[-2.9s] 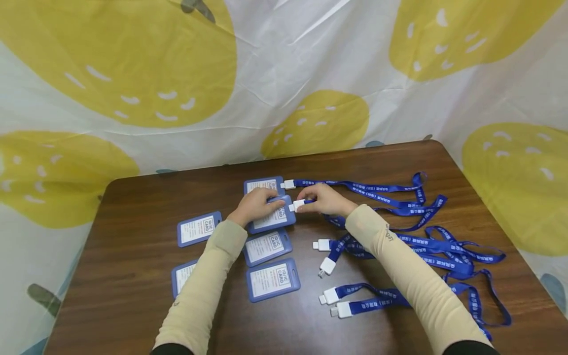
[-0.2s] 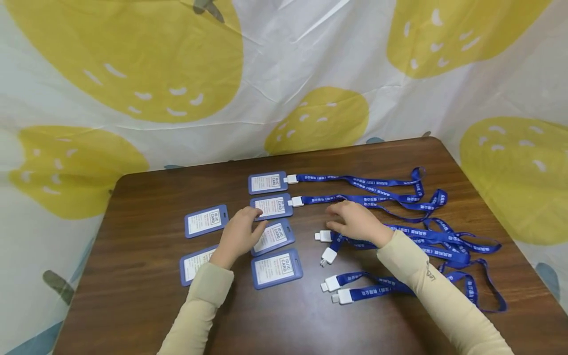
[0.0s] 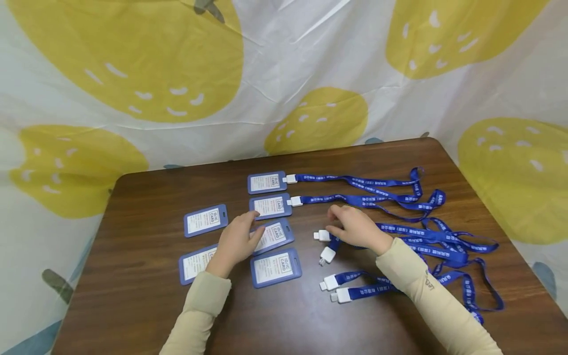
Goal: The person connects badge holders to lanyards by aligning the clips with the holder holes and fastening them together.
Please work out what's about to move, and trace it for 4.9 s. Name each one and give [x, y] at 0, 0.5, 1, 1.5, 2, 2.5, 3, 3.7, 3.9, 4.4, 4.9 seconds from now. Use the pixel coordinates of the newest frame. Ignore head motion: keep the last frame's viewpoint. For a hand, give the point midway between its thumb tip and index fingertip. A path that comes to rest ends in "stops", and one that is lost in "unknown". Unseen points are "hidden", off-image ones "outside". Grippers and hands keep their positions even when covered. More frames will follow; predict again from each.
blue badge holder: [272, 236] [272, 236] [271, 235] [272, 236] [273, 231] [275, 220] [277, 222] [281, 222] stops
left hand: [260, 219] [258, 230] [256, 234] [255, 228] [262, 227] [261, 217] [264, 219] [268, 218] stops
right hand: [320, 221] [318, 230] [317, 233] [314, 230] [310, 223] [314, 216] [314, 217] [311, 215] [311, 215] [308, 217] [308, 221]

